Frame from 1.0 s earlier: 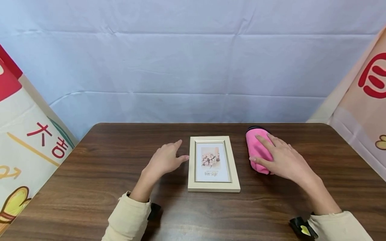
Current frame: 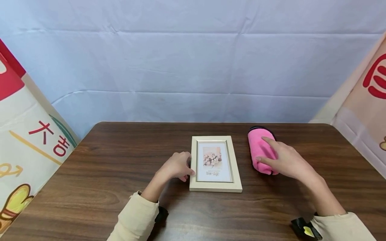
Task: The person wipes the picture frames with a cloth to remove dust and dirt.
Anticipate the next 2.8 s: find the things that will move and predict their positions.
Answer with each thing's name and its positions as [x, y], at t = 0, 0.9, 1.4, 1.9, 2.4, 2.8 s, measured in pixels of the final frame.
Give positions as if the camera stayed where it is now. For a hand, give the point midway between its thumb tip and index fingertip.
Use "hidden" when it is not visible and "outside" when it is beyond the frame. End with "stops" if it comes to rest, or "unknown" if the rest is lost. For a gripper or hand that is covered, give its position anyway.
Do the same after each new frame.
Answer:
left hand: [198, 165] [198, 175] [198, 168] stops

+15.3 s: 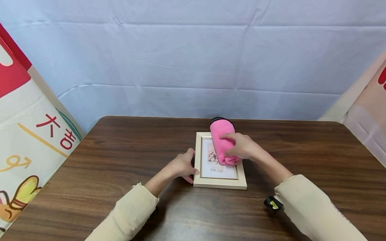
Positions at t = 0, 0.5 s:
pink cloth with black trim: [225, 141] [217, 142]
right hand: [227, 146] [219, 147]

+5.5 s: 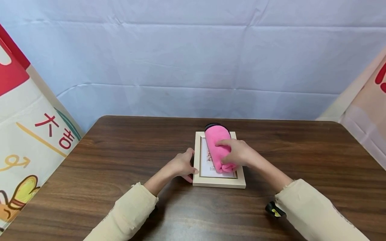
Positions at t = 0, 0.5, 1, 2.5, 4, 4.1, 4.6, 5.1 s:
pink cloth with black trim: [220, 148] [216, 155] [213, 161] [225, 162] [217, 162] [219, 162] [227, 163] [225, 166]
right hand: [223, 153] [220, 159] [218, 166] [231, 168] [223, 168] [225, 169] [233, 170] [230, 176]

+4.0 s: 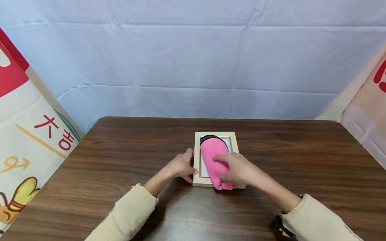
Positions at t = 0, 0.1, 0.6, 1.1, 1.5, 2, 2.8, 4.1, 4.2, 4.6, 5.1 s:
pink cloth with black trim: [217, 162] [219, 162] [226, 163] [225, 166] [216, 166] [215, 165] [225, 166] [216, 145] [215, 146] [218, 146] [226, 145]
right hand: [223, 168] [225, 169] [233, 170] [230, 176] [220, 175] [219, 175] [231, 175] [223, 150] [222, 151] [224, 151] [231, 149]

